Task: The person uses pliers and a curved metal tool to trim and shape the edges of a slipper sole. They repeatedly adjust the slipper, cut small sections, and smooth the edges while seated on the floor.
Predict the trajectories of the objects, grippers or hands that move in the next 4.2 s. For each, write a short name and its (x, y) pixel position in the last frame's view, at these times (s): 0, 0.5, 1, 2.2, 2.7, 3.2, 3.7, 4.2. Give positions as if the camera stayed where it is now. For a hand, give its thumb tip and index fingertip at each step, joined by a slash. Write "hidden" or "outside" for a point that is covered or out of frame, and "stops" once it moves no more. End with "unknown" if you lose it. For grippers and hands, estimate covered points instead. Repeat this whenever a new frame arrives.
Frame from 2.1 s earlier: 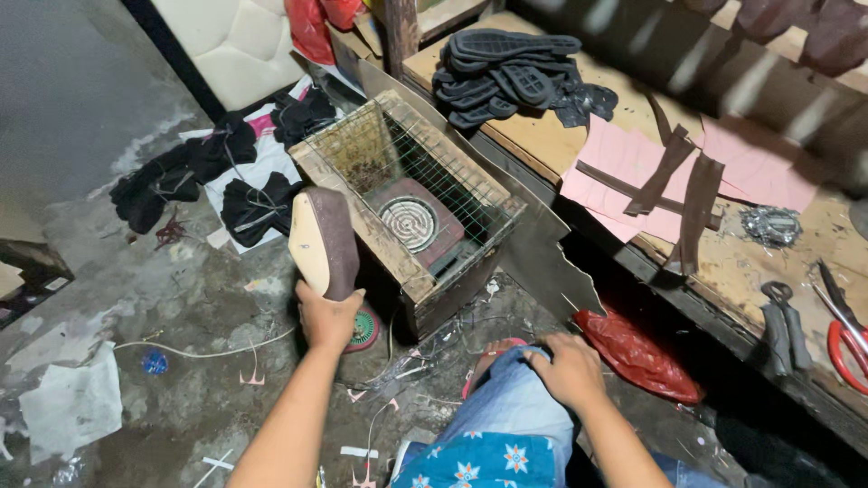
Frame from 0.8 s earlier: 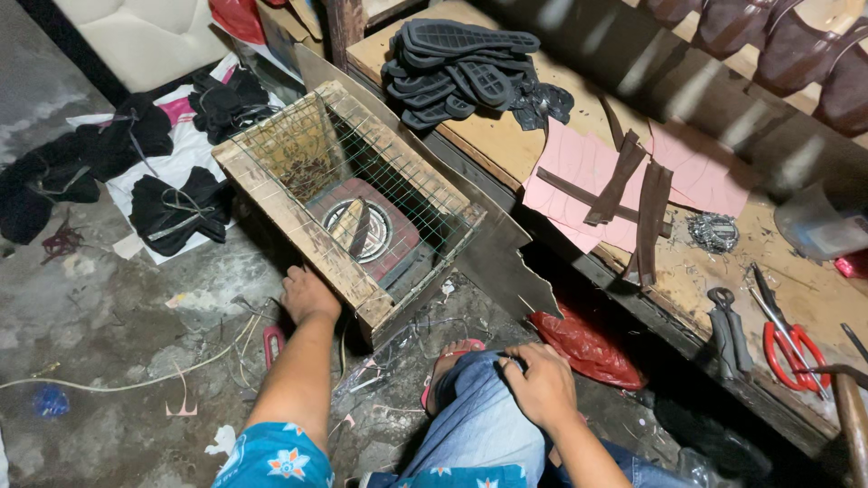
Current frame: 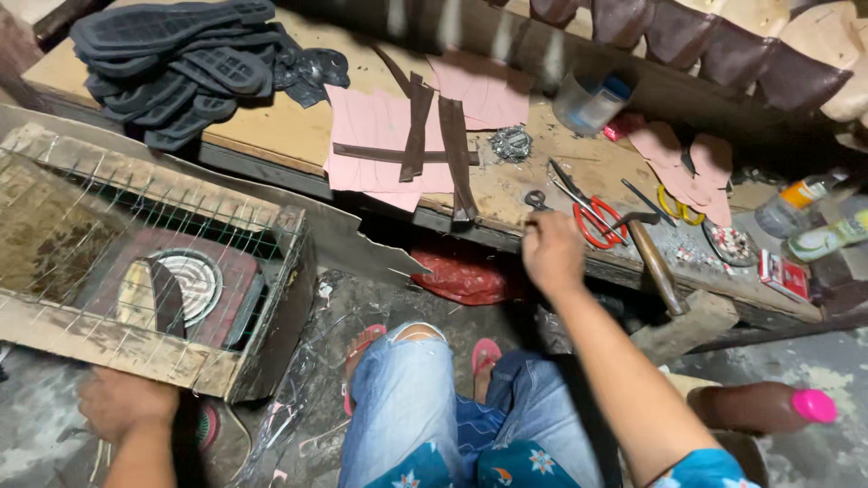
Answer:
brown slipper on a shoe last: (151, 301) (149, 296) (150, 295) (418, 336) (431, 313) (457, 310) (467, 326) (471, 337)
thin curved metal tool: (580, 201) (573, 187) (601, 170) (479, 323) (484, 340) (484, 368) (523, 436) (518, 436)
left hand: (178, 332)/(98, 344) (152, 355)/(94, 350) (154, 349)/(103, 346) (437, 373)/(391, 274) (444, 316)/(401, 234) (456, 348)/(437, 243) (480, 355)/(457, 278) (480, 369)/(465, 289)
right hand: (528, 223)/(529, 212) (597, 200)/(597, 201) (587, 173)/(603, 172) (449, 361)/(446, 316) (494, 353)/(474, 338) (493, 376)/(471, 363) (486, 384)/(473, 393) (489, 397)/(482, 401)

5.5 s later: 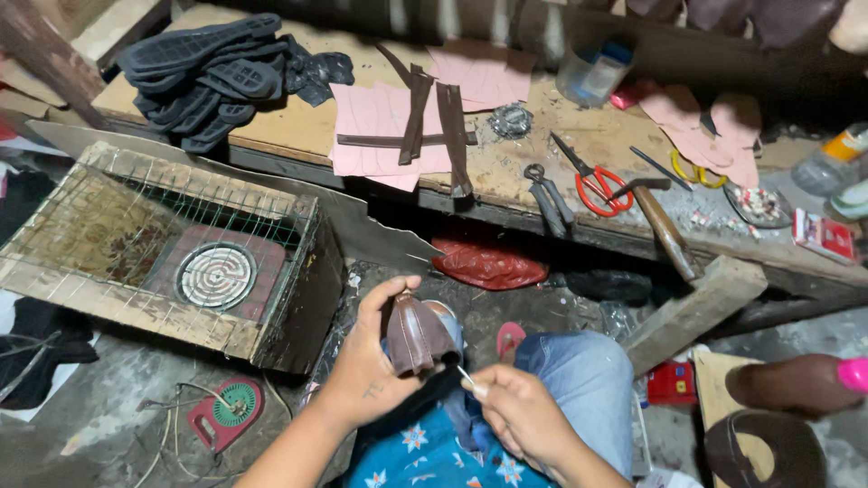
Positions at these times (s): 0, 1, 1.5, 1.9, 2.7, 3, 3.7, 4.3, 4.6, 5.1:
brown slipper on a shoe last: (419, 336) (446, 310) (449, 314) (452, 325) (448, 337) (434, 359) (410, 325) (405, 308) (415, 300) (413, 290)
thin curved metal tool: (469, 380) (475, 356) (487, 353) (496, 356) (490, 319) hidden hidden (482, 203) (557, 159) (573, 186)
left hand: (437, 369)/(402, 281) (453, 345)/(428, 254) (452, 356)/(426, 250) (473, 368)/(441, 285) (457, 359)/(466, 317) (454, 383)/(453, 346) (394, 306)/(407, 287) (408, 298)/(387, 242) (423, 305)/(407, 234) (429, 286)/(404, 220)
right hand: (478, 383)/(466, 387) (500, 385)/(491, 359) (501, 378)/(497, 361) (497, 372)/(492, 355) (498, 349)/(496, 328) (487, 366)/(471, 345) (500, 317)/(495, 311) (501, 249)/(497, 231) (562, 183)/(565, 167) (530, 221)/(545, 187)

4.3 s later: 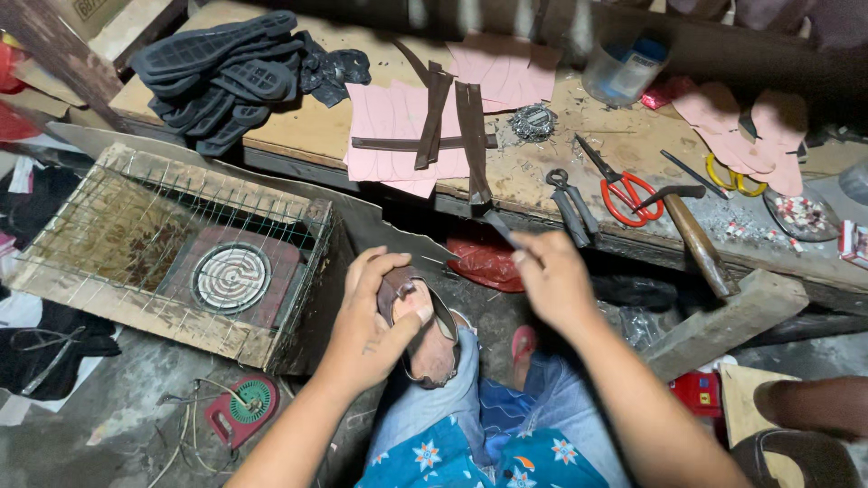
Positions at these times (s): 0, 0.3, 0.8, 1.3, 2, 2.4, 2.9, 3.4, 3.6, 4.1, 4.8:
brown slipper on a shoe last: (419, 325) (430, 318) (428, 306) (422, 309) (452, 342) (454, 340) (448, 319) (469, 350) (474, 364) (490, 403) (450, 366)
thin curved metal tool: (505, 230) (586, 176) (594, 200) stops
grey-handled pliers: (570, 206) (570, 206) (562, 195) (608, 196) (532, 423) (509, 423) (517, 386) (522, 416) (523, 430) (540, 459) (505, 425)
left hand: (422, 315)/(402, 256) (438, 324)/(422, 247) (444, 303)/(420, 232) (434, 307)/(409, 236) (454, 384)/(464, 291) (462, 378)/(459, 292) (457, 352)/(446, 263) (464, 383)/(470, 301) (474, 399)/(477, 320) (497, 423)/(493, 358) (460, 397)/(462, 337)
right hand: (520, 260)/(517, 240) (586, 188)/(590, 171) (551, 228)/(568, 193) (587, 232)/(597, 209) (531, 413)/(476, 396) (487, 418)/(472, 397) (496, 385)/(482, 376) (519, 448)/(496, 381) (518, 459)/(506, 388) outside/(529, 421) (492, 449)/(484, 425)

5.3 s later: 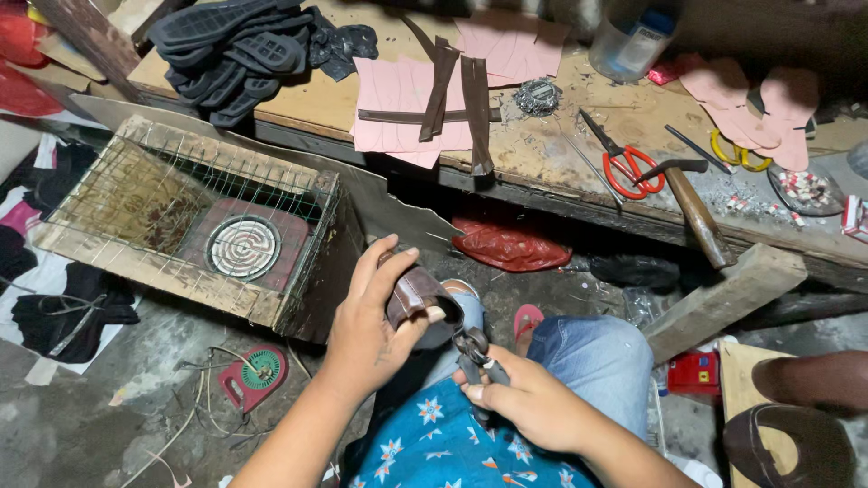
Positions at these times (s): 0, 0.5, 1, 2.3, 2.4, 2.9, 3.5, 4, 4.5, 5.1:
brown slipper on a shoe last: (416, 298) (458, 322) (488, 323) (504, 333) (503, 335) (502, 330) (503, 330) (508, 328) (504, 326) (511, 301)
grey-handled pliers: (480, 366) (504, 372) (533, 376) (511, 384) (503, 382) (488, 371) (480, 366) (477, 379) (575, 328) (534, 377)
left hand: (433, 317)/(410, 253) (468, 343)/(442, 268) (493, 342)/(482, 272) (450, 348)/(462, 317) (450, 350)/(463, 320) (452, 348)/(462, 322) (448, 355)/(457, 309) (466, 338)/(453, 305) (458, 346)/(456, 293) (521, 300)/(526, 264)
right hand: (471, 388)/(456, 372) (500, 407)/(500, 344) (530, 399)/(526, 370) (508, 414)/(502, 404) (497, 410)/(491, 394) (489, 398)/(493, 375) (485, 392)/(498, 381) (491, 405)/(493, 383) (549, 346)/(576, 309) (508, 375)/(518, 370)

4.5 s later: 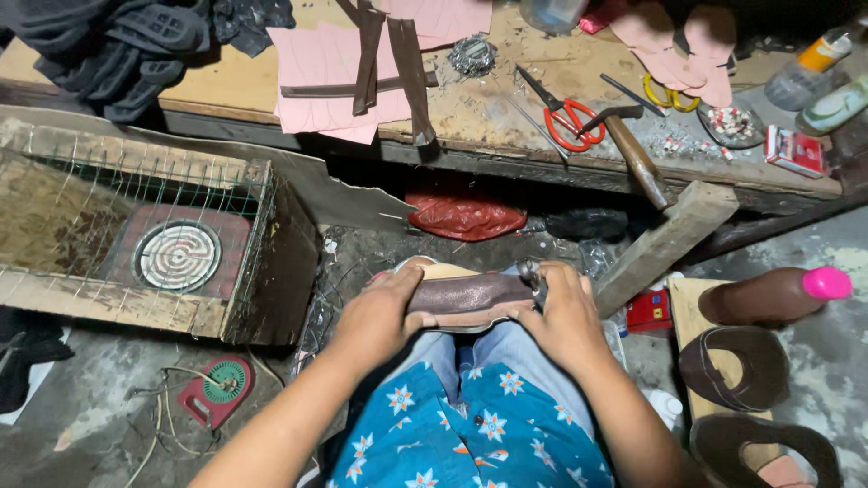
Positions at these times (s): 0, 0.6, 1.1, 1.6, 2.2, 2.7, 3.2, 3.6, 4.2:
brown slipper on a shoe last: (468, 297) (472, 270) (492, 290) (486, 303) (488, 291) (493, 291) (510, 284) (515, 281) (475, 292)
grey-handled pliers: (537, 287) (504, 341) (534, 327) (531, 337) (517, 325) (518, 326) (514, 317) (510, 341) (558, 321)
left hand: (425, 324)/(416, 271) (481, 268)/(482, 231) (491, 301)/(488, 280) (498, 331)/(499, 296) (484, 314)/(488, 279) (487, 318)/(487, 282) (502, 300)/(489, 283) (504, 296)/(483, 285) (421, 330)/(424, 290)
right hand: (514, 309)/(536, 269) (479, 344)/(488, 337) (533, 352)/(539, 321) (529, 362)/(540, 341) (521, 343)/(532, 336) (524, 350)/(534, 341) (520, 346)/(530, 329) (524, 372)/(523, 336) (559, 295)/(547, 282)

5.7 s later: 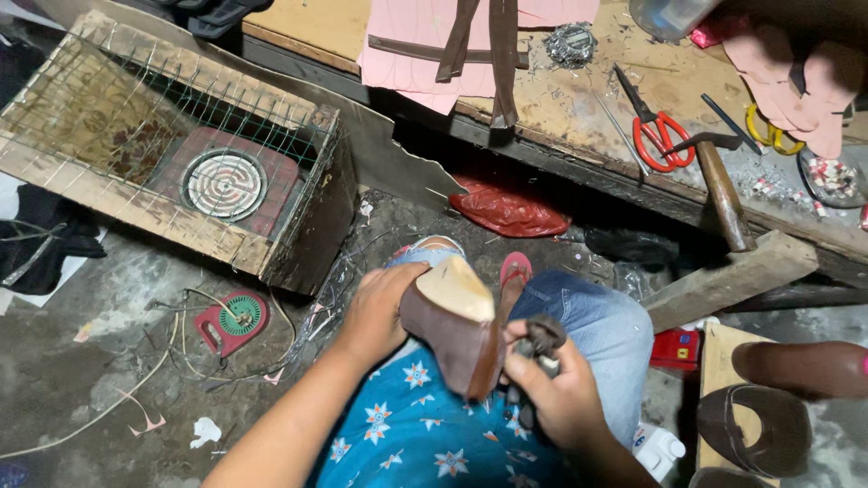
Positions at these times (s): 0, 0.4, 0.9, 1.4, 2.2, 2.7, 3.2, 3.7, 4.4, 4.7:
brown slipper on a shoe last: (452, 323) (451, 254) (460, 263) (463, 260) (460, 255) (503, 280) (502, 288) stops
grey-handled pliers: (536, 359) (489, 350) (462, 317) (462, 310) (455, 309) (477, 312) (481, 313) (481, 316) (482, 324) (491, 337)
left hand: (422, 304)/(423, 263) (414, 294)/(409, 256) (436, 326)/(442, 269) (441, 316)/(445, 259) (432, 306)/(438, 262) (456, 295)/(472, 266) (443, 291)/(460, 276) (468, 293)/(475, 272) (469, 329)/(484, 282) (456, 331)/(487, 292)
right hand: (511, 360)/(511, 332) (479, 371)/(477, 344) (469, 341)/(467, 299) (468, 326)/(470, 297) (477, 332)/(465, 300) (481, 348)/(496, 333) (490, 346)/(502, 320) (491, 351)/(502, 338) (503, 353)/(515, 315) (498, 369)/(494, 357)

